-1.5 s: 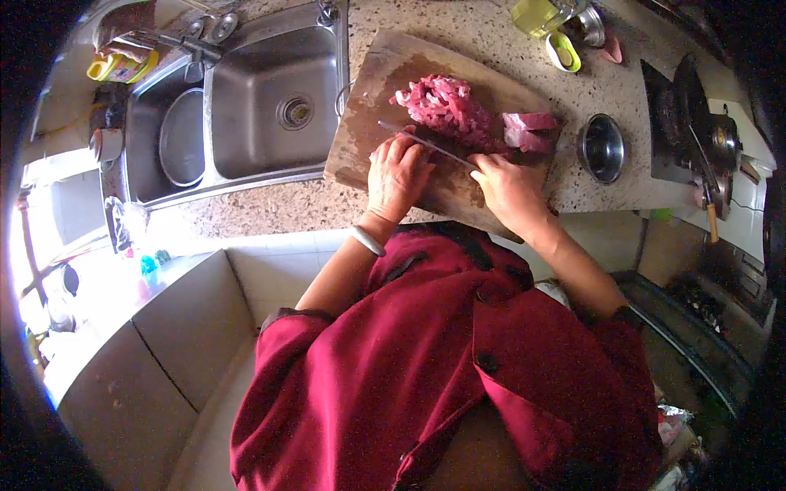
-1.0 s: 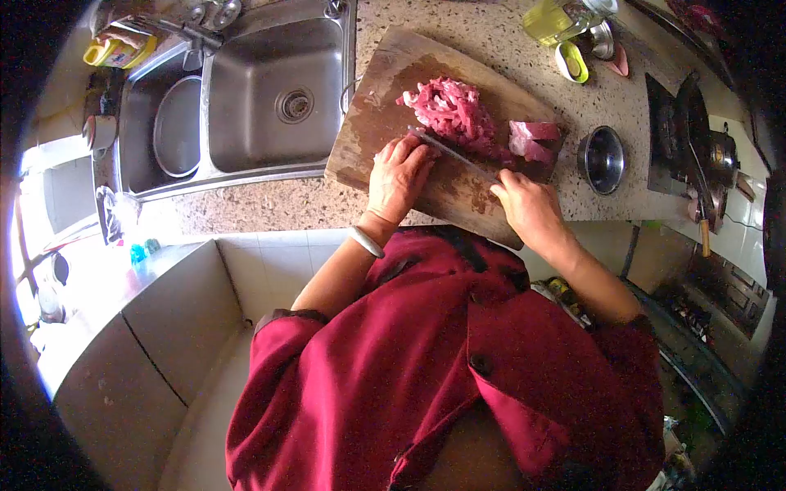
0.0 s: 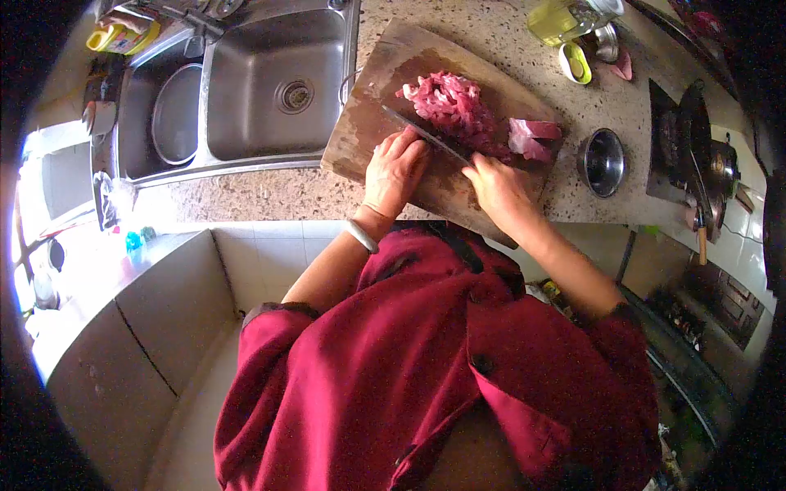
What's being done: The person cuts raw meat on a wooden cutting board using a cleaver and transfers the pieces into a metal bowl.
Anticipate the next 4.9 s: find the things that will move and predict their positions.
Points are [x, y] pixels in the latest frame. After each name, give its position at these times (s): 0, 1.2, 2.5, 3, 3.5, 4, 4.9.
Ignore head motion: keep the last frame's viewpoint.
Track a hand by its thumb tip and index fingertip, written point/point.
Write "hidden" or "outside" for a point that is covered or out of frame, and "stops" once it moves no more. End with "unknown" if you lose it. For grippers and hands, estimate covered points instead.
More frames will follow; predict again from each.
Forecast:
steel cleaver with wooden handle: [430, 137] [395, 115] [394, 109] [442, 141] [380, 105] [453, 134] [381, 113]
small slab of raw meat: hidden [406, 128] [412, 130] [414, 140] [407, 130] [416, 146] [403, 135]
right hand: [467, 170]/[477, 170] [435, 146]/[445, 144] [431, 140]/[442, 139] [480, 181]/[490, 182] [418, 133]/[428, 138] [486, 177]/[496, 181] [420, 145]/[431, 147]

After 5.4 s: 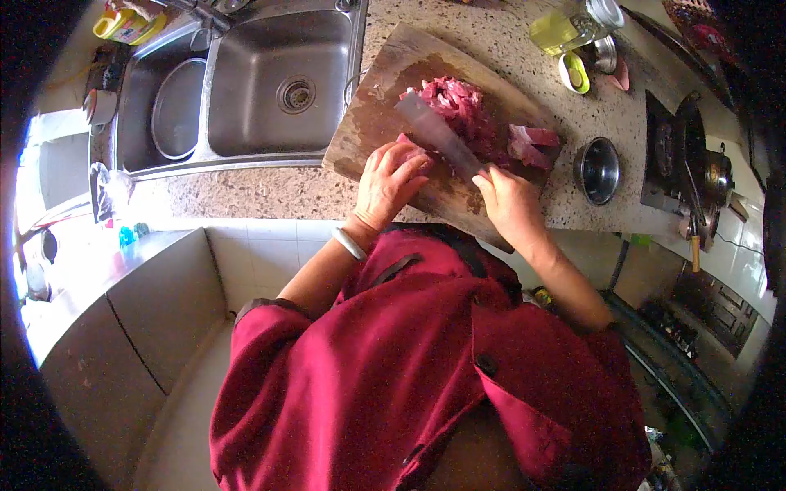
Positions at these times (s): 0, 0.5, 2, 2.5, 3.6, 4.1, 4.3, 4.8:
steel cleaver with wooden handle: [442, 136] [408, 135] [447, 167] [428, 143] [393, 122] [452, 143] [446, 171] [455, 175]
right hand: [477, 179]/[486, 179] [451, 173]/[460, 169] [481, 200]/[490, 200] [462, 176]/[474, 180] [431, 157]/[443, 162] [484, 181]/[492, 186] [479, 205]/[489, 207] [485, 208]/[495, 212]

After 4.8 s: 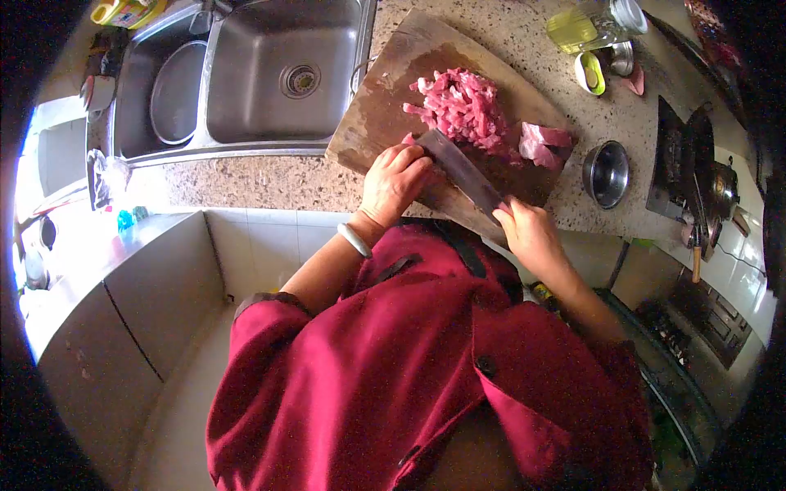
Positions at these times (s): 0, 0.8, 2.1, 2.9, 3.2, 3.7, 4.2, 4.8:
steel cleaver with wooden handle: [464, 173] [463, 143] [443, 157] [439, 159] [447, 165] [410, 109] [425, 143] [380, 98]
right hand: [494, 210]/[503, 213] [494, 187]/[504, 193] [476, 195]/[485, 199] [479, 200]/[490, 202] [479, 202]/[490, 204] [443, 144]/[455, 151] [468, 188]/[477, 189] [416, 126]/[428, 130]

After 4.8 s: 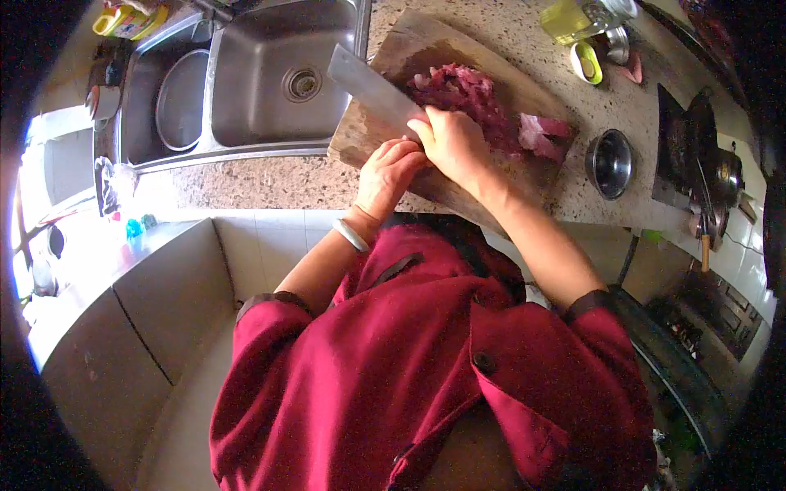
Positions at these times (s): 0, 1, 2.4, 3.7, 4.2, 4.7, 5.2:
steel cleaver with wooden handle: [377, 95] [388, 109] [416, 126] [409, 125] [398, 118] [435, 68] [478, 185]
pile of sliced raw meat: [459, 96] [459, 96] [459, 96] [459, 96] [459, 96] [459, 96] [471, 111]
left hand: [418, 167]/[427, 156] [409, 168]/[417, 156] [412, 171]/[418, 159] [401, 168]/[410, 159] [399, 167]/[405, 162] [403, 167]/[410, 163] [440, 117]/[446, 107]
right hand: [413, 120]/[426, 123] [425, 143]/[438, 148] [460, 157]/[471, 162] [443, 155]/[454, 160] [436, 152]/[447, 155] [462, 106]/[470, 111] [540, 199]/[544, 188]

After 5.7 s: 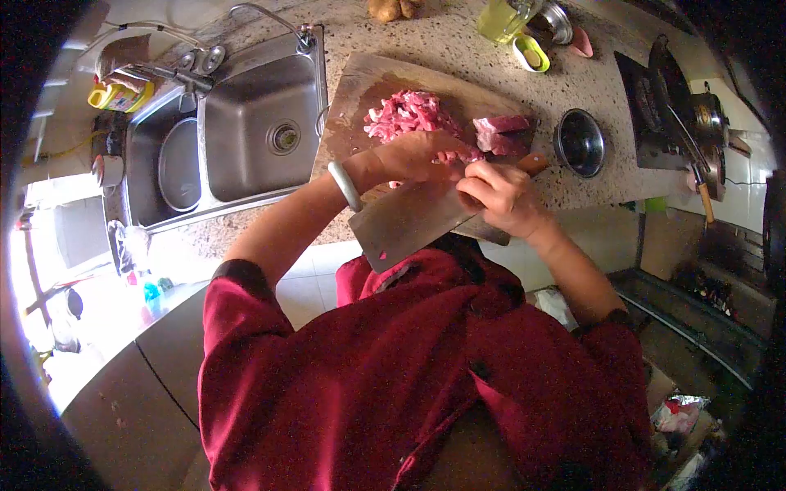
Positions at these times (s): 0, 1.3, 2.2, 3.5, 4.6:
steel cleaver with wooden handle: [414, 221] [441, 122] [478, 203] [484, 209] [476, 217]
pile of sliced raw meat: [411, 123] [418, 131] [459, 138] stops
thick strip of raw meat: [500, 144] [500, 144] [500, 144] [442, 103] [524, 151]
left hand: [455, 173]/[467, 155] [387, 165]/[373, 130] [475, 118]/[478, 112] [452, 109]/[444, 99] [458, 187]/[455, 185]
right hand: [475, 191]/[467, 187] [493, 147]/[493, 136] [518, 225]/[516, 216] [529, 220]/[524, 211] [522, 218]/[518, 206]

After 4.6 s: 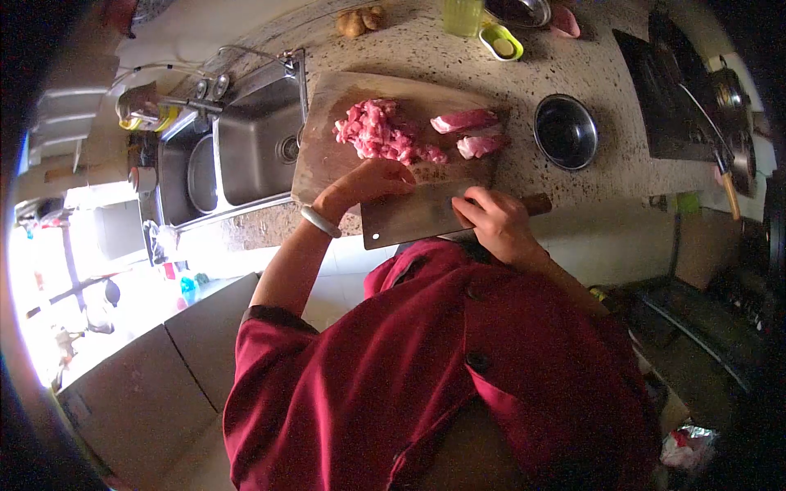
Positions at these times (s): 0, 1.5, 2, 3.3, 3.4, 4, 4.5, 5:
steel cleaver with wooden handle: [415, 215] [506, 176] [488, 221] [408, 167] [411, 170] [409, 179] stops
round metal bowl: [565, 131] [565, 131] [565, 131] [565, 131] [565, 131] [562, 112] [316, 48] [327, 35]
pile of sliced raw meat: [381, 131] [401, 139] [370, 141] [372, 155] [377, 155] [368, 145] [338, 148] [354, 145]
left hand: [409, 187]/[410, 185] [407, 170]/[409, 135] [438, 155]/[428, 127] [360, 142]/[354, 114] [360, 141]/[352, 114] [376, 169]/[354, 124] [366, 176]/[348, 136] [368, 169]/[357, 126]
right hand: [467, 215]/[460, 202] [524, 216]/[523, 224] [488, 260]/[483, 263] [436, 192]/[447, 188] [459, 189]/[468, 187] [566, 141]/[556, 144] [337, 71]/[352, 65] [352, 63]/[369, 52]

